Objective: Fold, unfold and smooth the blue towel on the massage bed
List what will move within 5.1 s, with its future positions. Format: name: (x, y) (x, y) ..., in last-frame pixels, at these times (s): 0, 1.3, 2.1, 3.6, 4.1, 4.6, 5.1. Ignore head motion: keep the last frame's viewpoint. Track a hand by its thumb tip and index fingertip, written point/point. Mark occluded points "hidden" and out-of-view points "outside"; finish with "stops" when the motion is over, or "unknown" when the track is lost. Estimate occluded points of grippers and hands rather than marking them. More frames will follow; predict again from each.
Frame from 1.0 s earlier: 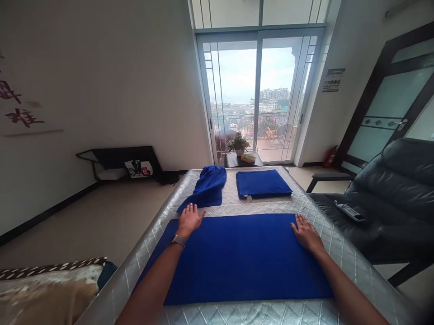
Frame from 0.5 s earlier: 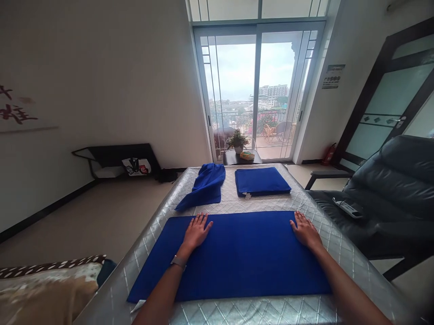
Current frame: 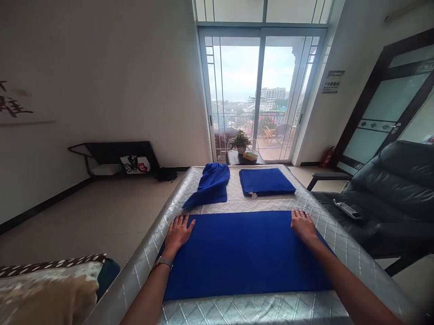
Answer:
left hand: (194, 221)/(187, 213) (233, 219)/(227, 213) (187, 240)/(179, 229) (179, 265)/(176, 248) (179, 266)/(177, 251) (179, 267)/(179, 254) (180, 263)/(174, 247)
right hand: (293, 220)/(292, 211) (299, 222)/(302, 213) (262, 229)/(261, 217) (303, 236)/(305, 225) unknown

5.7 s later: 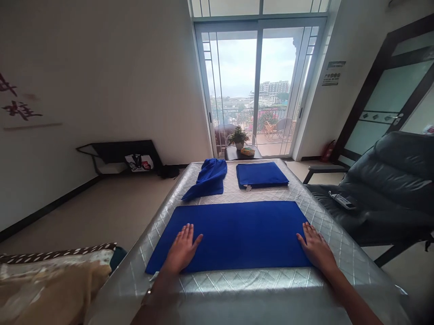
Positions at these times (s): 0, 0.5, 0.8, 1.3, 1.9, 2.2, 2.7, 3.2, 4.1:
left hand: (202, 239)/(193, 227) (205, 245)/(201, 231) (175, 253)/(173, 239) (175, 254)/(176, 243) (207, 224)/(201, 217) (235, 213)/(232, 205) (192, 212)/(186, 205) (193, 211)/(187, 204) (203, 207)/(195, 203)
right hand: (300, 237)/(304, 225) (299, 238)/(304, 225) (299, 235)/(302, 224) (229, 220)/(233, 210) (286, 211)/(291, 204) (285, 211)/(290, 204) (285, 210)/(290, 204) (231, 213)/(233, 205) (288, 208)/(291, 201)

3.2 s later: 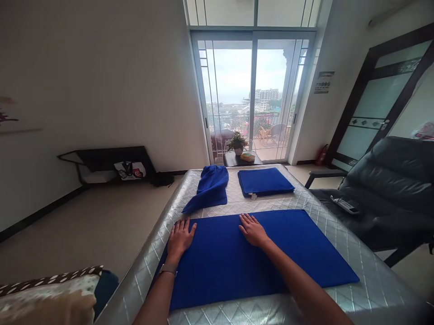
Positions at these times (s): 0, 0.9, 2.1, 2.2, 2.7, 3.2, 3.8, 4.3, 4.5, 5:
left hand: (195, 225)/(187, 218) (207, 220)/(197, 215) (190, 225)/(182, 219) (190, 225)/(182, 219) (190, 226)/(181, 219) (221, 224)/(213, 216) (187, 247)/(179, 237) (230, 254)/(226, 241) (296, 273)/(292, 256) (377, 299)/(370, 283)
right hand: (239, 226)/(239, 216) (298, 217)/(299, 209) (269, 220)/(267, 210) (245, 225)/(245, 214) (295, 219)/(296, 210) (300, 218)/(301, 210) (300, 218)/(300, 209) (302, 212)/(299, 209) stops

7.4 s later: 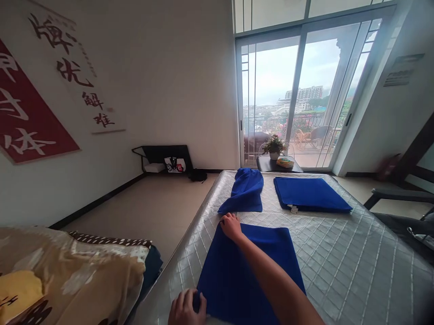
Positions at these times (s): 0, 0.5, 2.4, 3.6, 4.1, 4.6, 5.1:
blue towel with white tag: (251, 273) (253, 275) (375, 311) (305, 290) outside outside (331, 235)
left hand: (199, 294)/(198, 294) (202, 295)/(204, 296) outside/(314, 323) (258, 308)/(253, 300) outside (237, 314)/(232, 294) (254, 247)/(247, 235)
right hand: (221, 223)/(220, 223) (246, 221)/(239, 219) (346, 206)/(335, 199) unknown

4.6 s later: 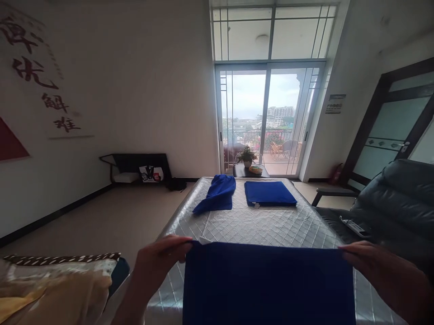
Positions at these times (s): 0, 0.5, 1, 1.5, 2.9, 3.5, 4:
blue towel with white tag: (268, 287) (260, 208) (253, 242) (252, 247) stops
left hand: (190, 246)/(190, 242) (207, 216)/(206, 213) (220, 264)/(218, 267) (216, 270)/(213, 274) (273, 266)/(269, 249) (226, 268)/(217, 251) (246, 254)/(237, 240)
right hand: (345, 260)/(341, 251) (314, 219)/(314, 217) (295, 271)/(292, 272) (301, 284)/(293, 284) (275, 268)/(279, 253) (274, 262)/(277, 250) (272, 246)/(276, 236)

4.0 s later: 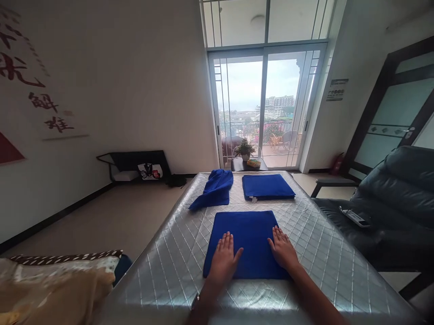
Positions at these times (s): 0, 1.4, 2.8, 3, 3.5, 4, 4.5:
left hand: (242, 249)/(233, 235) (226, 243)/(216, 231) (231, 221)/(222, 213) (231, 221)/(223, 214) (249, 217)/(241, 210) (245, 219)/(238, 212) (233, 219)/(226, 211)
right hand: (269, 240)/(273, 229) (263, 221)/(267, 212) stops

